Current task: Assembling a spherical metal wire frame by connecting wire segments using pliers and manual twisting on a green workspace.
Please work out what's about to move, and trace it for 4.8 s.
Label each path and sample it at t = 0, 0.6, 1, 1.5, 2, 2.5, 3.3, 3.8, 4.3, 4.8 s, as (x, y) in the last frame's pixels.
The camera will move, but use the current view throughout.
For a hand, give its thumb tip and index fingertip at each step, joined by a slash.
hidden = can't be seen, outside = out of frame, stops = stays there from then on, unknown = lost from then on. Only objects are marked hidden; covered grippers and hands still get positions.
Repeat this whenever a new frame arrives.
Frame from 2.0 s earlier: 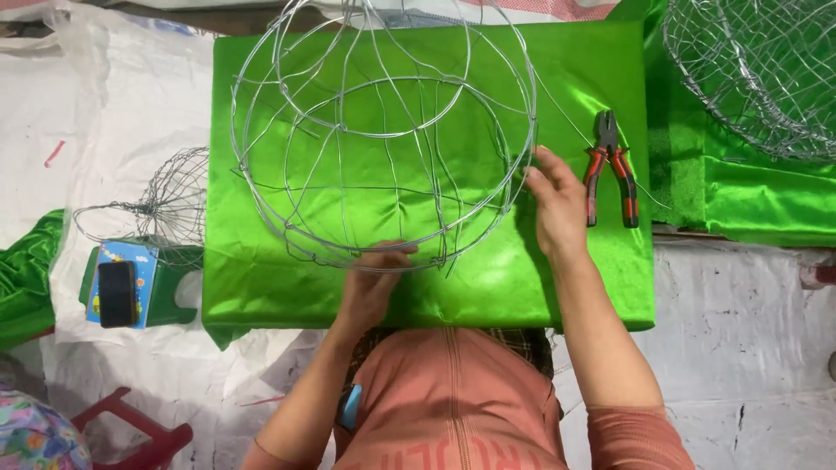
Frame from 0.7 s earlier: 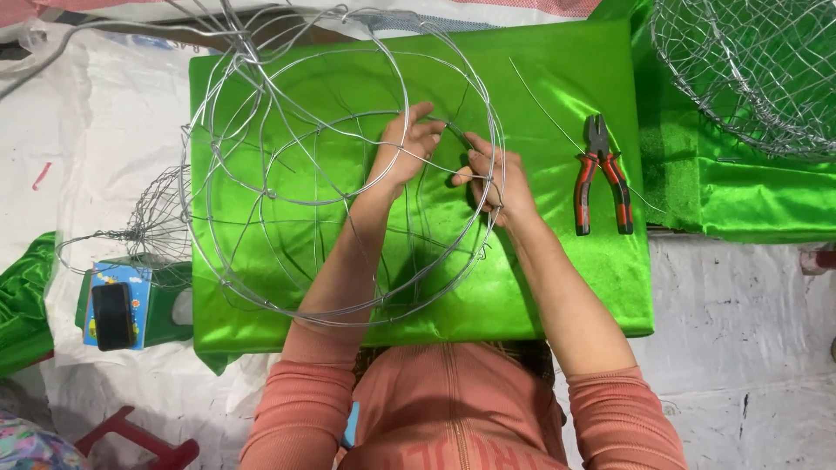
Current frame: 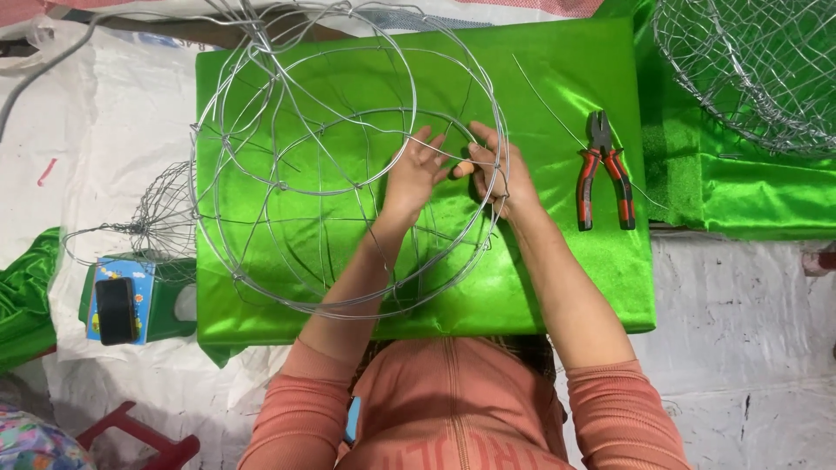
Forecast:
spherical silver wire frame: (350, 159) (363, 170) (364, 169) (371, 170) (362, 159) (353, 162) (344, 158) (356, 151) (351, 141) (355, 132)
left hand: (439, 159)/(423, 128) (434, 192)/(435, 150) (403, 206)/(404, 170) (401, 300)/(410, 296) (413, 313)/(425, 267) (429, 313)/(434, 277) (408, 333)/(396, 326) (424, 313)/(395, 301) (433, 272)/(445, 236) (445, 274)/(443, 231)
right hand: (475, 146)/(475, 125) (510, 180)/(518, 161) (475, 324)/(468, 298) (427, 343)/(426, 309) (423, 315)/(420, 306) (441, 327)/(438, 321) (440, 315)/(446, 305) (440, 293)/(445, 281) (444, 282)/(452, 277) (457, 270)/(499, 221)

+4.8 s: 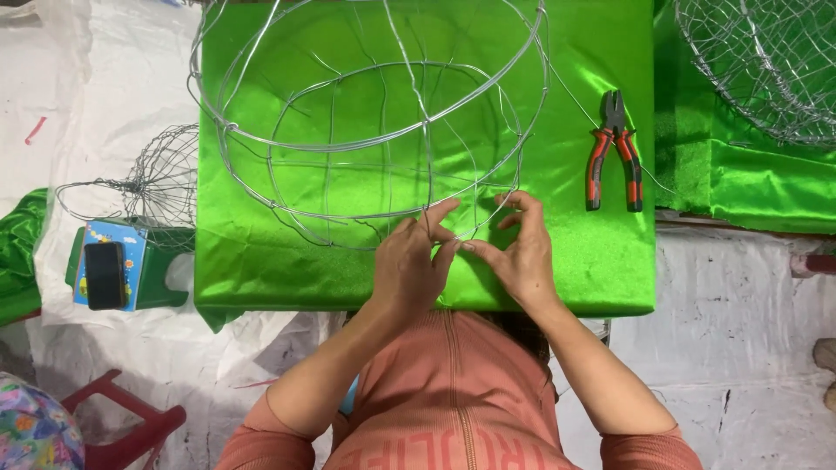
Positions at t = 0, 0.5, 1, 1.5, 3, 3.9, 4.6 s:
spherical silver wire frame: (371, 94) (388, 90) (387, 100) (385, 106) (392, 99) (383, 92) (376, 128)
left hand: (453, 246)/(455, 200) (452, 247)/(461, 214) (460, 244)/(475, 218) (467, 256)/(463, 179) (495, 252)/(481, 182) (487, 261)/(478, 182) (452, 352)/(467, 335)
right hand: (464, 245)/(510, 196) (483, 213)/(504, 218) (483, 190)/(513, 209) (495, 208)/(486, 209) (473, 227)/(474, 211) (485, 231)/(457, 248) (463, 277)/(458, 288)

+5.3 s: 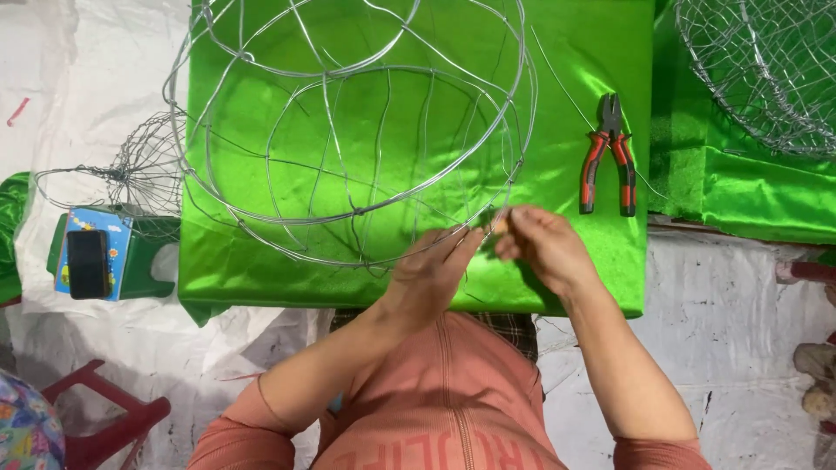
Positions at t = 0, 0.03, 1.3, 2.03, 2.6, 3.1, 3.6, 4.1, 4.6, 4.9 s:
spherical silver wire frame: (353, 111) (350, 110) (357, 127) (370, 121) (360, 103) (365, 99) (367, 99) (365, 109) (360, 103) (361, 92)
left hand: (457, 248)/(482, 235) (455, 248)/(481, 236) (457, 261)/(472, 261) (463, 248)/(468, 220) (478, 240)/(486, 215) (478, 231)/(492, 206) (476, 236)/(489, 204) (455, 253)/(466, 249) (465, 251)/(484, 230) (469, 253)/(477, 246)
right hand: (514, 215)/(500, 217) (515, 205)/(500, 203) (492, 183)/(489, 166) (472, 282)/(466, 273) (462, 270)/(459, 277) (457, 290)/(447, 291) (464, 292)/(450, 286) (473, 299)/(460, 270) (475, 303)/(458, 275) (459, 298)/(446, 286)

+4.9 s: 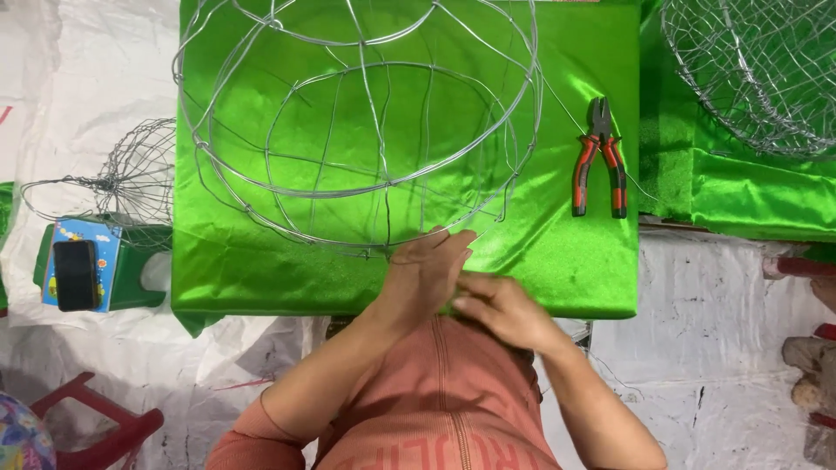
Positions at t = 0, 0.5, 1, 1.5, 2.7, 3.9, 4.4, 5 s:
spherical silver wire frame: (358, 98) (372, 111) (378, 125) (377, 120) (390, 127) (397, 126) (397, 112) (386, 123)
left hand: (467, 257)/(475, 250) (463, 263)/(473, 253) (453, 270)/(471, 253) (448, 270)/(469, 255) (347, 281)/(345, 276) (377, 322)/(369, 303) (449, 301)/(461, 293) (446, 268)/(460, 251)
right hand: (458, 302)/(444, 290) (495, 110)/(493, 109) (489, 113)/(481, 94) (489, 105)/(485, 89) (533, 136)/(531, 120) (451, 278)/(446, 283) (465, 266)/(460, 278) (459, 271)/(453, 292)

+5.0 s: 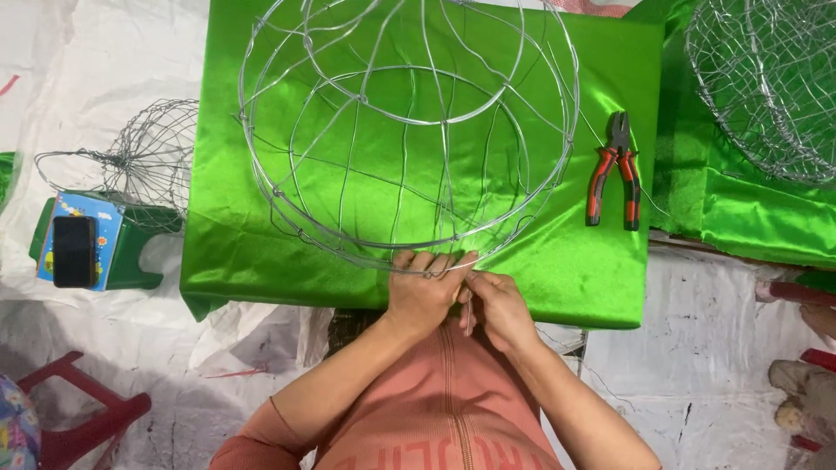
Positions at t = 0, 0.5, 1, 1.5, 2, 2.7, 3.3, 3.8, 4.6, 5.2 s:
spherical silver wire frame: (409, 124) (409, 115) (410, 112) (389, 100) (396, 107) (394, 109) (399, 110) (386, 119) (408, 133) (411, 135)
left hand: (458, 271)/(473, 255) (462, 264)/(472, 247) (462, 265)/(470, 248) (453, 254)/(448, 249) (462, 256)/(453, 250) (473, 260)/(453, 258) (463, 263)/(450, 254) (459, 273)/(437, 270) (454, 290)/(438, 290) (463, 296)/(450, 287)
right hand: (469, 275)/(461, 295) (467, 293)/(457, 297) (464, 288)/(469, 282) (467, 254)/(478, 257) (461, 254)/(450, 240) (485, 262)/(462, 252) (469, 253)/(460, 252) (511, 232)/(501, 209) (473, 209)/(473, 192) (474, 284)/(466, 284)

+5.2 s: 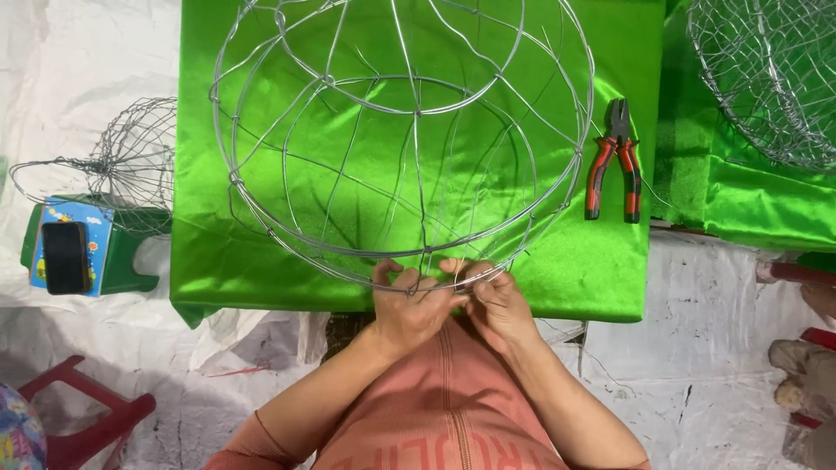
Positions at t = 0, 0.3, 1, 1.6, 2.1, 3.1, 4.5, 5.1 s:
spherical silver wire frame: (402, 131) (400, 131) (407, 134) (412, 132) (413, 135) (411, 133) (415, 113) (431, 107)
left hand: (461, 297)/(448, 288) (459, 294)/(448, 277) (462, 293)/(449, 292) (474, 294)/(456, 285) (467, 294)/(460, 276) (466, 302)/(470, 283) (466, 293)/(468, 275) (486, 281)/(477, 283)
right hand: (472, 283)/(465, 283) (477, 302)/(458, 256) (451, 273)/(454, 277) (453, 276)/(463, 282) (458, 279)/(465, 245) (462, 296)/(459, 243) (473, 311)/(464, 254) (477, 294)/(475, 319)

